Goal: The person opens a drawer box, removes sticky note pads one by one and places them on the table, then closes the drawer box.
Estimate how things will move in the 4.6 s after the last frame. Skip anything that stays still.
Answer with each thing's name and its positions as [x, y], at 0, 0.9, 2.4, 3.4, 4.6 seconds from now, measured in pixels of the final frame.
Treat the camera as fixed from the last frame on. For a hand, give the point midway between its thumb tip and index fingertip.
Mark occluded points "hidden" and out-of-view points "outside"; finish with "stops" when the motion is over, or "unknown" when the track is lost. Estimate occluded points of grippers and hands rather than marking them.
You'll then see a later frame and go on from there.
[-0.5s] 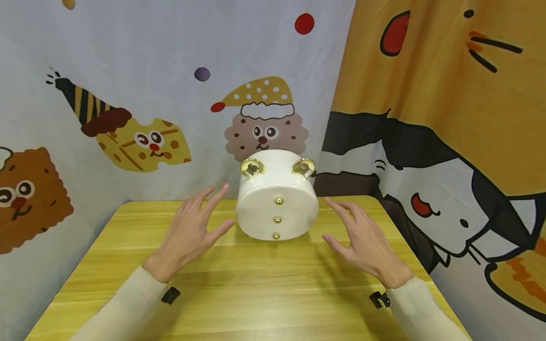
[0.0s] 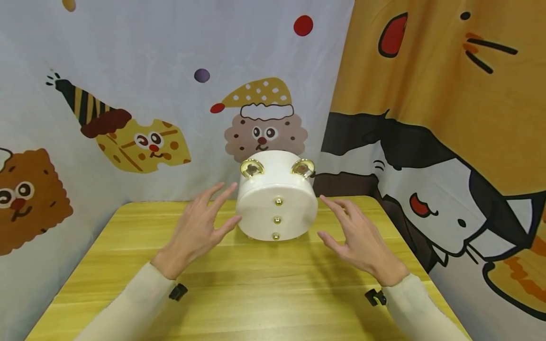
left hand: [238, 203] [244, 200] [257, 195] [262, 191] [261, 189]
right hand: [322, 217] [314, 217] [295, 212] [283, 210] [277, 208]

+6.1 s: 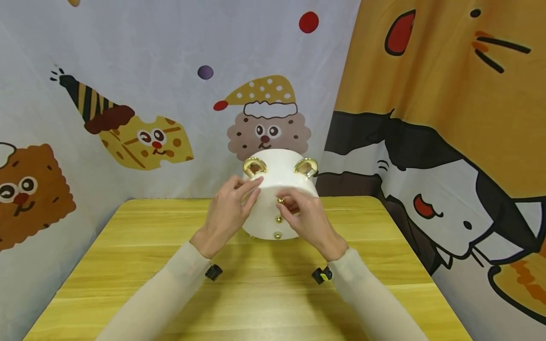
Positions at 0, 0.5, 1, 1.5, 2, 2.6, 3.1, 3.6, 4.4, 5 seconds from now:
white drawer with gold knob: [278, 196] [279, 196] [280, 197] [280, 198] [280, 200] [280, 206] [280, 210] [280, 213] [282, 220] [282, 225]
right hand: [278, 202] [281, 203] [282, 203] [282, 205] [283, 209] [283, 216] [284, 220] [285, 225] [285, 231] [286, 236]

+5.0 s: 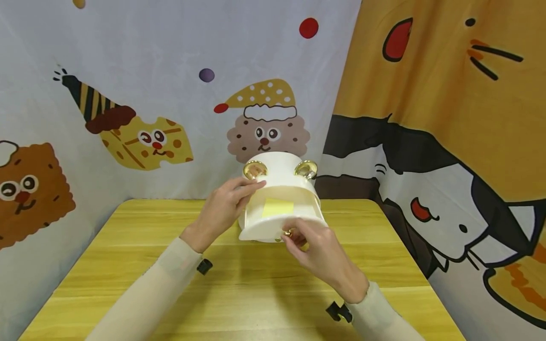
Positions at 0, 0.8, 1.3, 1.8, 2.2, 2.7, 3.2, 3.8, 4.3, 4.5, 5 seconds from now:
white drawer with gold knob: [281, 225] [281, 233] [282, 237] [281, 241] [282, 243] stops
right hand: [284, 237] [286, 244] [287, 248] [286, 253] [286, 255] [286, 258] [285, 258] [291, 257] [299, 246] [303, 239] [300, 224]

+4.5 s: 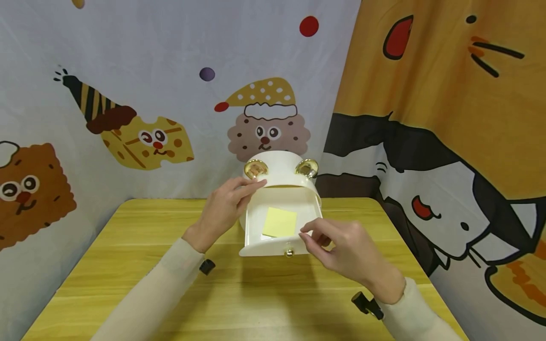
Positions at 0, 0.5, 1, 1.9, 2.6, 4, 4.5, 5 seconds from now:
right hand: [304, 238] [301, 223] [290, 221] [278, 227] [277, 228] [278, 226] stops

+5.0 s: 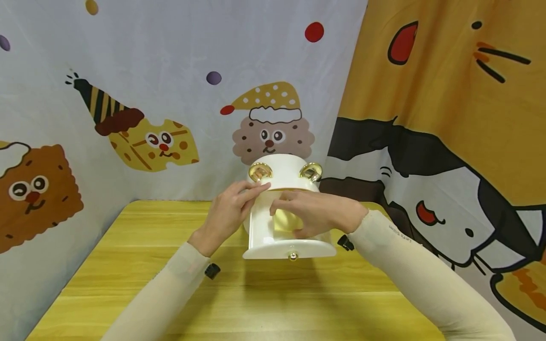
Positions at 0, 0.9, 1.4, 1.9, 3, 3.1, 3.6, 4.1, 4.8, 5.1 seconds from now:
yellow sticky note pad: [288, 221] [292, 216] [297, 214] [301, 213] [319, 206] [321, 206] [332, 205] [339, 203] [344, 204] [346, 204]
right hand: [285, 227] [290, 222] [295, 218] [298, 216] [317, 211] [320, 210] [329, 208] [339, 207] [343, 206] [344, 205]

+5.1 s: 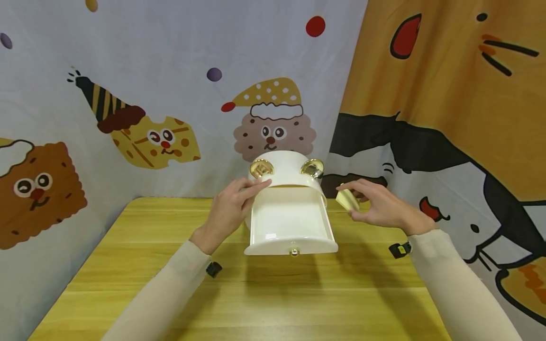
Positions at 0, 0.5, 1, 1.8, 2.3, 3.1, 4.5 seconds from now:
yellow sticky note pad: [347, 201] [351, 202] [353, 204] [357, 208] [355, 211] [349, 213] [345, 215]
right hand: [346, 202] [348, 204] [350, 205] [355, 208] [354, 211] [350, 213] [348, 216]

